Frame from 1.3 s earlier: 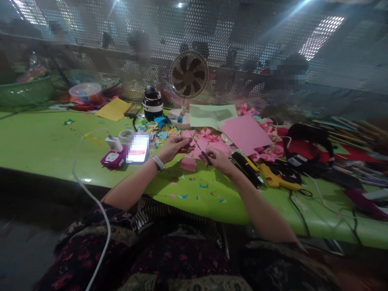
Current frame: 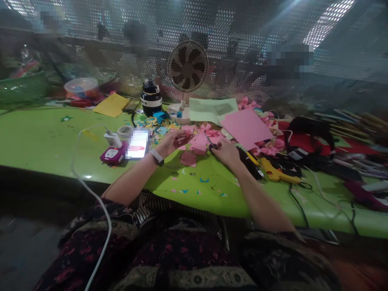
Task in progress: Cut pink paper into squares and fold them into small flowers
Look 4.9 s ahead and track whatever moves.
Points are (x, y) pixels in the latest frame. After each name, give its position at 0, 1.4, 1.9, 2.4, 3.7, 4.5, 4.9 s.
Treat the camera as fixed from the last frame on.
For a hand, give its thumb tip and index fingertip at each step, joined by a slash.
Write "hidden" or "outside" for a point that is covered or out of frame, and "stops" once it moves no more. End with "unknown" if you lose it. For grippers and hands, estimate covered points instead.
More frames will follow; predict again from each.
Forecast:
black-handled scissors: (213, 145) (217, 157) stops
small folded pink paper piece: (189, 137) (199, 142) (203, 142) (196, 142) (200, 146) stops
left hand: (185, 131)/(189, 132) (197, 141)/(201, 130) (186, 143)/(182, 138) (193, 142)/(190, 138) (200, 146)/(197, 147) stops
right hand: (211, 148)/(216, 149) (203, 140)/(203, 142) (201, 140)/(203, 144) (199, 142)/(201, 146) (203, 142)/(206, 140) stops

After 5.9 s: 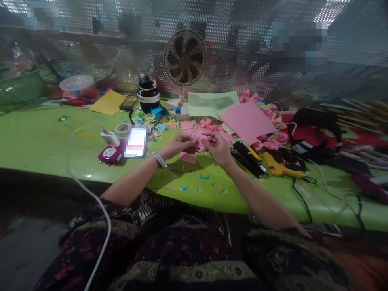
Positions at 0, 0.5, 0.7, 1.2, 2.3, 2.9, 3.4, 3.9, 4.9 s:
black stapler: (248, 158) (248, 158) (248, 158) (248, 158) (248, 158) (247, 158) (223, 163) stops
small folded pink paper piece: (200, 142) (199, 143) (199, 142) (199, 142) (192, 142) (191, 147) (193, 154) (197, 156) (200, 162)
left hand: (200, 142)/(197, 144) (199, 144)/(197, 145) (199, 144)/(197, 145) (200, 144)/(197, 145) (197, 142)/(194, 144) (197, 151)/(192, 151) (198, 154)/(194, 154) (200, 156)/(198, 157) (206, 162)/(201, 161)
right hand: (201, 140)/(203, 136) (201, 140)/(203, 136) (200, 140)/(203, 136) (201, 140)/(203, 135) (207, 139)/(210, 137) (238, 154)/(241, 145) (219, 167)/(211, 157) (216, 167)/(208, 156) (206, 144)/(206, 147)

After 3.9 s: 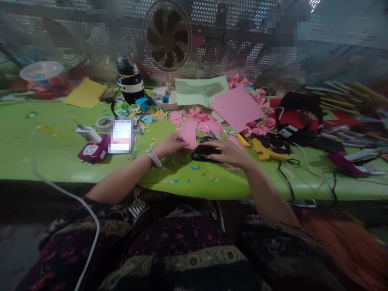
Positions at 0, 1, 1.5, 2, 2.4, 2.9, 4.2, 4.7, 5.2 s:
black stapler: (210, 154) (212, 153) (205, 154) (206, 154) (206, 153) (205, 154) (202, 154) (203, 155) (206, 152)
left hand: (191, 146)/(189, 147) (197, 153)/(191, 152) (196, 154)/(189, 152) (195, 155)/(189, 151) (196, 155)/(189, 151) (195, 155)/(189, 151) (210, 136)/(207, 135) (213, 139)/(210, 145) (202, 137)/(206, 130)
right hand: (206, 156)/(198, 146) (195, 134)/(196, 137) (183, 132)/(185, 135) unknown

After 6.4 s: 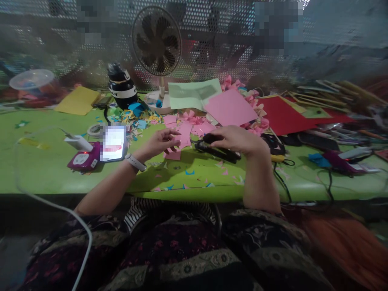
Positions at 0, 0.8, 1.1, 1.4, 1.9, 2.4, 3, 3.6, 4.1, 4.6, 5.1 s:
left hand: (181, 143)/(180, 137) (178, 139)/(175, 135) (179, 140)/(178, 134) (179, 140)/(178, 135) (177, 137)/(179, 129) (177, 137)/(179, 129) (180, 139)/(180, 133) (182, 148)/(185, 135) (184, 149)/(183, 137) (183, 150)/(182, 138) (178, 143)/(180, 126)
right hand: (209, 145)/(206, 143) (198, 126)/(195, 123) (185, 138)/(182, 135) (184, 139)/(182, 136) (182, 137)/(182, 138) (184, 138)/(182, 139) (179, 144)/(177, 138) (183, 144)/(178, 139) (179, 146)/(178, 143) (172, 141)/(183, 147) (179, 135)/(184, 137)

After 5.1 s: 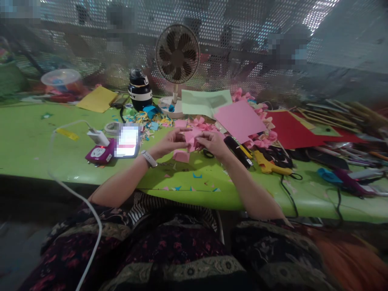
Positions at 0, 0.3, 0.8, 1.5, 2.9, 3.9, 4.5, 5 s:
left hand: (190, 146)/(191, 131) (191, 143)/(188, 129) (185, 138)/(188, 125) (187, 141)/(190, 127) (189, 140)/(189, 125) (190, 139)/(185, 124) (189, 139)/(188, 126) (187, 137)/(188, 129)
right hand: (191, 139)/(195, 141) (190, 137)/(194, 140) (189, 139)/(194, 141) (193, 138)/(195, 137) (194, 140)/(188, 137) (195, 137)/(190, 132) (192, 137)/(190, 128) (195, 133)/(192, 129)

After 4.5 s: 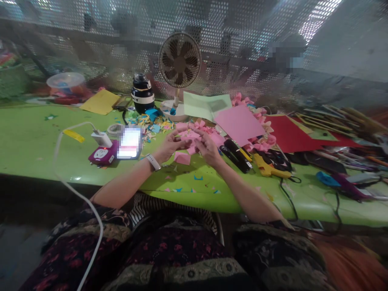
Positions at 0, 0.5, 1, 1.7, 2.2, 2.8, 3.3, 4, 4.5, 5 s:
left hand: (190, 141)/(189, 129) (188, 139)/(189, 132) (188, 140)/(192, 138) (186, 136)/(188, 129) (192, 143)/(191, 138) (191, 140)/(191, 137) (186, 135)/(189, 132) (187, 137)/(189, 136) (188, 138)/(189, 136) (189, 143)/(192, 139)
right hand: (193, 140)/(191, 131) (196, 136)/(194, 132) (193, 140)/(191, 134) (195, 139)/(193, 134) (194, 145)/(192, 138) (196, 141)/(191, 140) (197, 140)/(193, 139) (196, 141)/(192, 141) stops

